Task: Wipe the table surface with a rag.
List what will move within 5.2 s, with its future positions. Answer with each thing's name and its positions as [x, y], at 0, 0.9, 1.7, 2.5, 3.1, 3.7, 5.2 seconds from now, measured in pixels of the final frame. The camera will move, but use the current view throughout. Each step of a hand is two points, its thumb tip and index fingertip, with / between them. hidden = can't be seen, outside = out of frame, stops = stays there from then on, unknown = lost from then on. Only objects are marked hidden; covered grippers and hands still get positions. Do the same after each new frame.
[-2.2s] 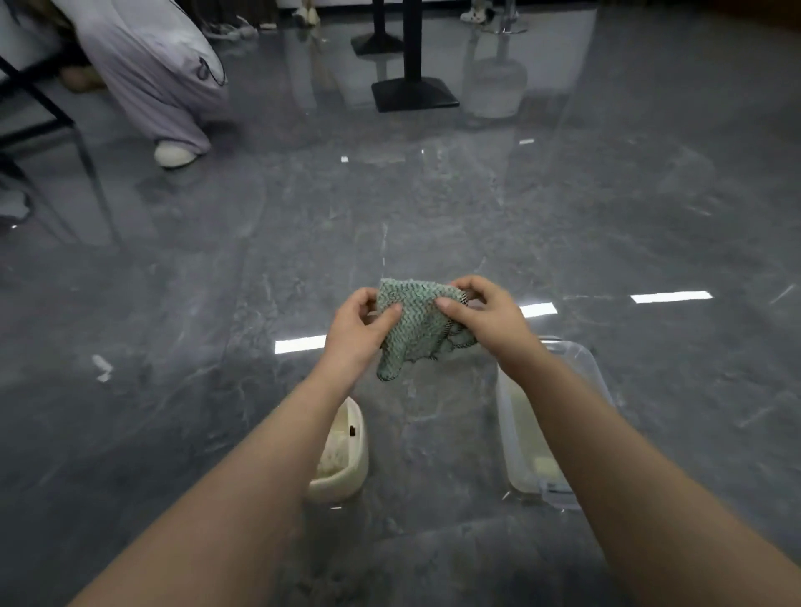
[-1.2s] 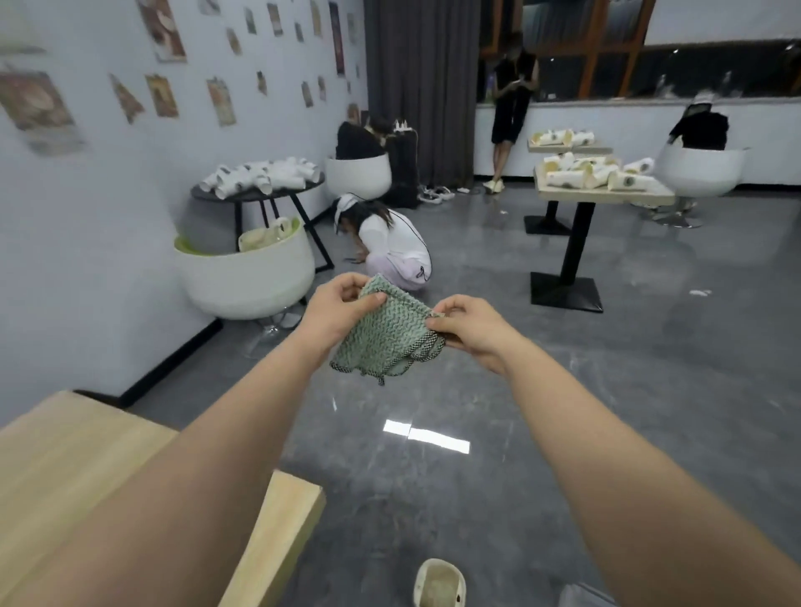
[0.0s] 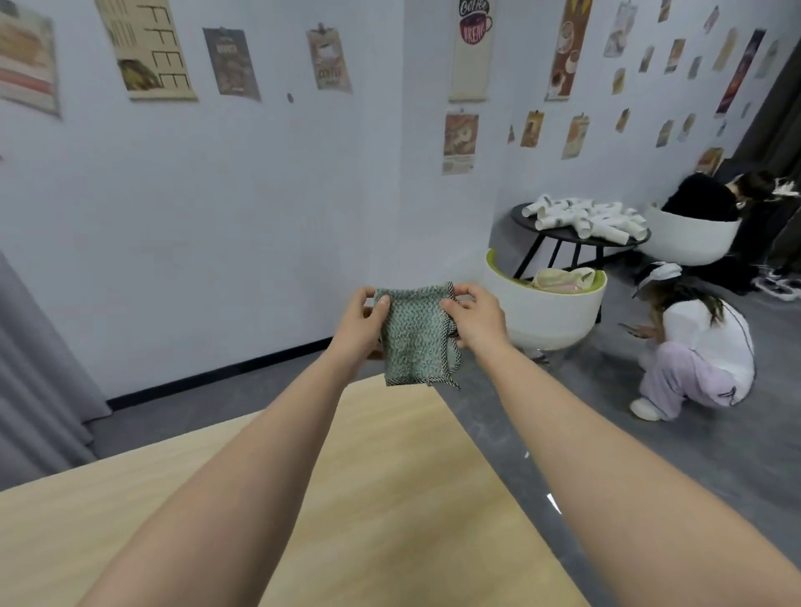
green knitted rag: [418, 335] [398, 396] [398, 402] [407, 380] [406, 377] [409, 385] [413, 403]
left hand: [385, 293]/[385, 299] [377, 401]/[371, 387] [362, 418]/[351, 404] stops
right hand: [445, 297]/[448, 292] [408, 381]/[406, 369] [380, 408]/[380, 391] [392, 383]/[392, 368] [392, 381]/[390, 368] [394, 392]/[392, 376] [397, 413]/[394, 393]

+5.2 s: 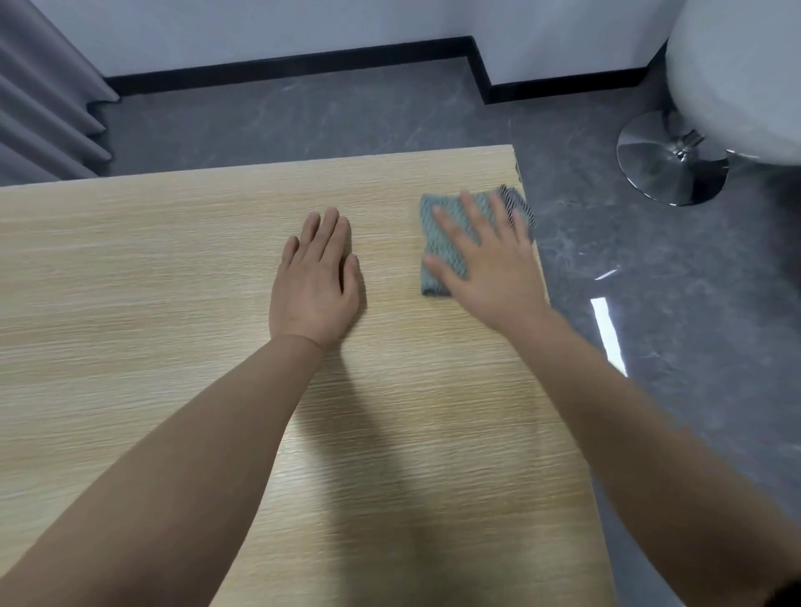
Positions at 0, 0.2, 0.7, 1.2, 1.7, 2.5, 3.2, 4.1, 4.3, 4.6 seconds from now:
green knitted rag: [473, 240] [483, 214] [477, 385] [492, 281] [494, 307] [519, 398] [504, 552] outside [533, 544] [548, 501]
left hand: [348, 252]/[339, 211] [347, 252]/[339, 212] [356, 294]/[345, 251] [362, 401]/[351, 343] [360, 401]/[352, 345] [360, 405]/[353, 346] [358, 405]/[351, 351] [358, 590]/[353, 511] [358, 599]/[355, 512] [357, 604]/[354, 515]
right hand: [430, 254]/[440, 206] [438, 222]/[456, 177] [435, 409]/[439, 347] [447, 296]/[465, 244] [455, 325]/[460, 270] [473, 413]/[484, 350] [447, 573]/[466, 494] outside/[435, 597] [487, 560]/[502, 479] [507, 509]/[538, 445]

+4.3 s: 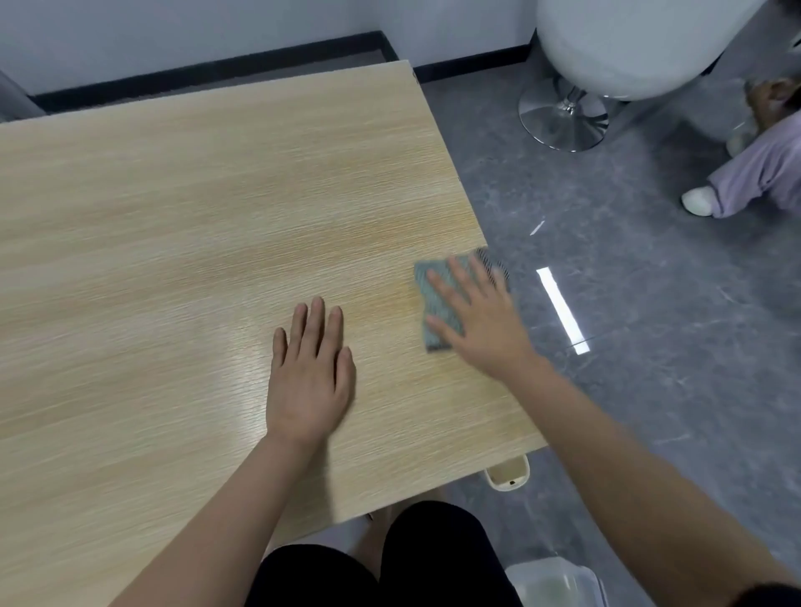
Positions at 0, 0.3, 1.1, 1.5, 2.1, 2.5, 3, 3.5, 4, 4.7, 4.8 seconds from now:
green knitted rag: [459, 299] [466, 275] [483, 334] [502, 408] [526, 421] [510, 395] [405, 398] [354, 461] [427, 322] [343, 362] [359, 311]
left hand: [342, 348]/[332, 306] [342, 349]/[331, 306] [331, 414]/[321, 361] [334, 441]/[319, 383] [342, 469]/[322, 415] [312, 498]/[307, 436] [296, 518]/[293, 447] [285, 512]/[280, 445] [284, 503]/[282, 447] [262, 457]/[269, 409] [260, 429]/[265, 377]
right hand: [429, 313]/[433, 267] [439, 283]/[454, 242] [445, 343]/[462, 296] [466, 424]/[471, 370] [498, 436]/[502, 385] [472, 408]/[495, 352] [374, 427]/[366, 368] [318, 511]/[308, 446] [385, 339]/[396, 291] [313, 386]/[307, 336] [324, 333]/[326, 283]

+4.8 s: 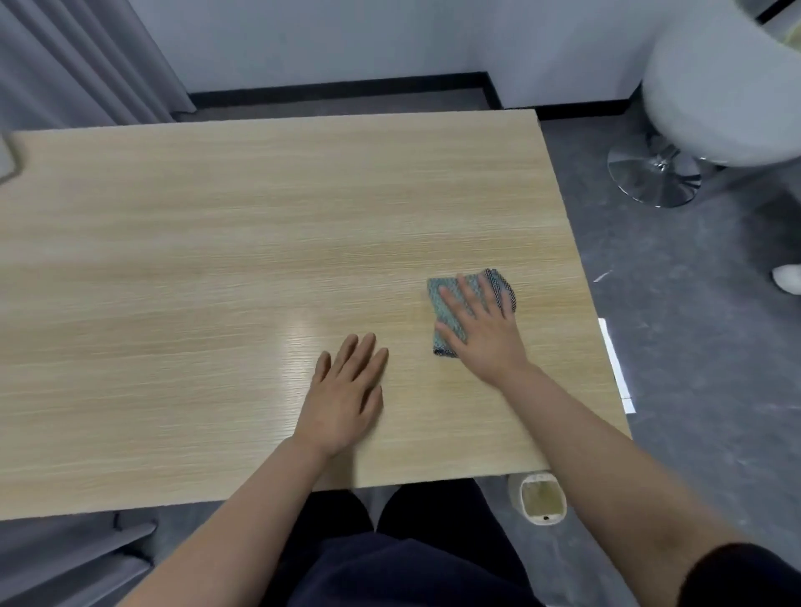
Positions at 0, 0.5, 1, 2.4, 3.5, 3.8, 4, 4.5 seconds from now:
green knitted rag: [471, 310] [446, 335] [487, 222] [442, 221] [455, 151] [441, 180] [439, 189] [447, 136]
left hand: [380, 387]/[383, 349] [375, 363]/[375, 335] [386, 298]/[387, 281] [379, 225]/[378, 200] [381, 227]/[380, 203] [380, 224]/[378, 201] [384, 185]/[378, 162] [383, 180]/[377, 156]
right hand: [440, 322]/[446, 283] [415, 357]/[411, 315] [454, 232]/[463, 200] [417, 232]/[417, 201] [428, 152]/[441, 129] [413, 186]/[424, 157] [411, 196]/[419, 167] [417, 138]/[431, 113]

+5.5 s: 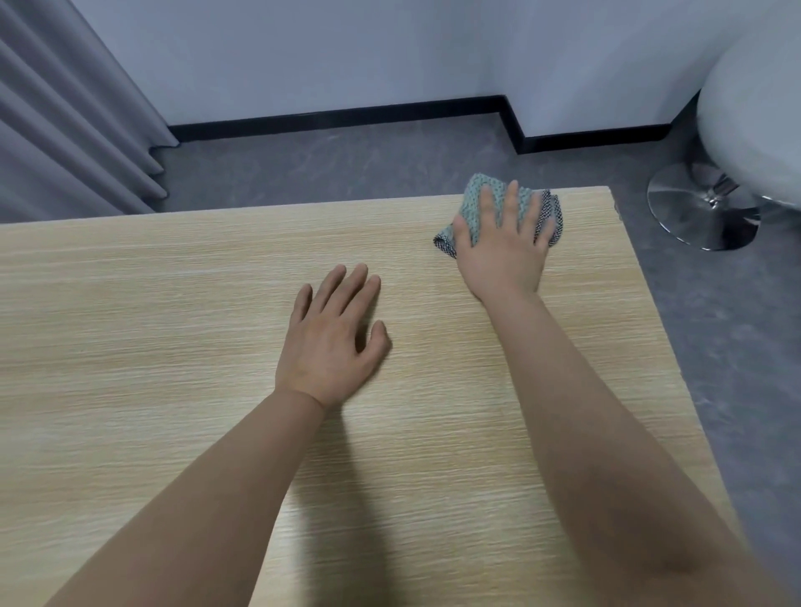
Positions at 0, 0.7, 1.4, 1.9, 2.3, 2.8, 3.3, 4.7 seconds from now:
green knitted rag: [502, 219] [402, 270] [400, 223] [321, 320] [362, 221] [333, 362] [375, 312] [376, 513]
left hand: [380, 320]/[374, 272] [300, 311]/[297, 263] [245, 326]/[248, 272] [244, 327]/[249, 272] [244, 327]/[251, 275] [248, 327]/[250, 274] [249, 327]/[252, 279] [252, 491]/[251, 424]
right hand: [461, 218]/[489, 186] [358, 277]/[370, 231] [356, 227]/[372, 189] [282, 345]/[279, 293] [316, 221]/[333, 187] [297, 387]/[301, 327] [330, 320]/[351, 270] [325, 537]/[344, 457]

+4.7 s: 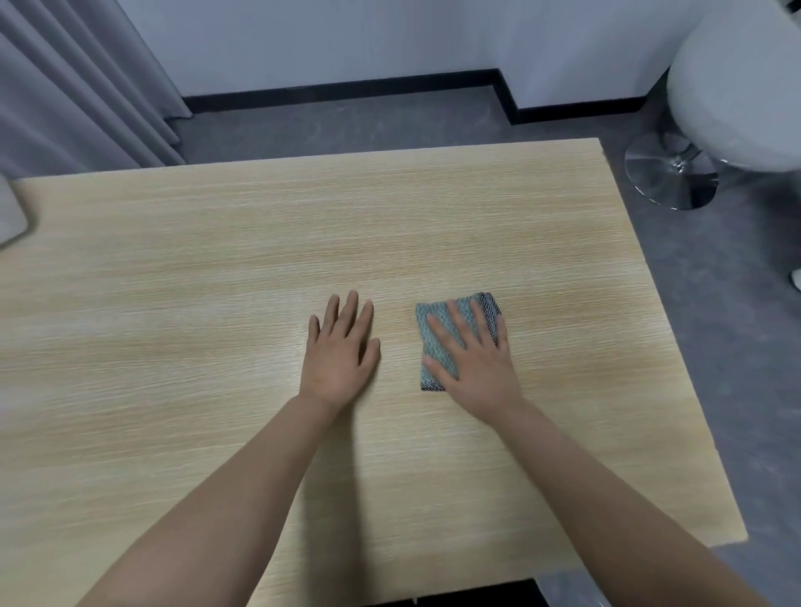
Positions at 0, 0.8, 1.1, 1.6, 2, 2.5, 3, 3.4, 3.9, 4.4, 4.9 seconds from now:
green knitted rag: [459, 340] [458, 394] [473, 328] [459, 411] [500, 330] [467, 441] [493, 393] [478, 502] [498, 463] [507, 501] [491, 541]
left hand: [376, 335]/[366, 298] [383, 376]/[370, 332] [386, 394]/[371, 348] [385, 406]/[371, 357] [380, 424]/[374, 376] [380, 443]/[374, 388] [379, 478]/[374, 414] [391, 505]/[377, 438] [387, 554]/[378, 482] [388, 579]/[378, 493] outside/[372, 518]
right hand: [428, 355]/[434, 312] [429, 415]/[428, 369] [444, 340]/[448, 296] [427, 434]/[426, 384] [466, 343]/[474, 299] [432, 463]/[435, 410] [461, 405]/[467, 360] [448, 529]/[442, 472] [463, 482]/[466, 429] [481, 522]/[475, 464] [456, 564]/[460, 498]

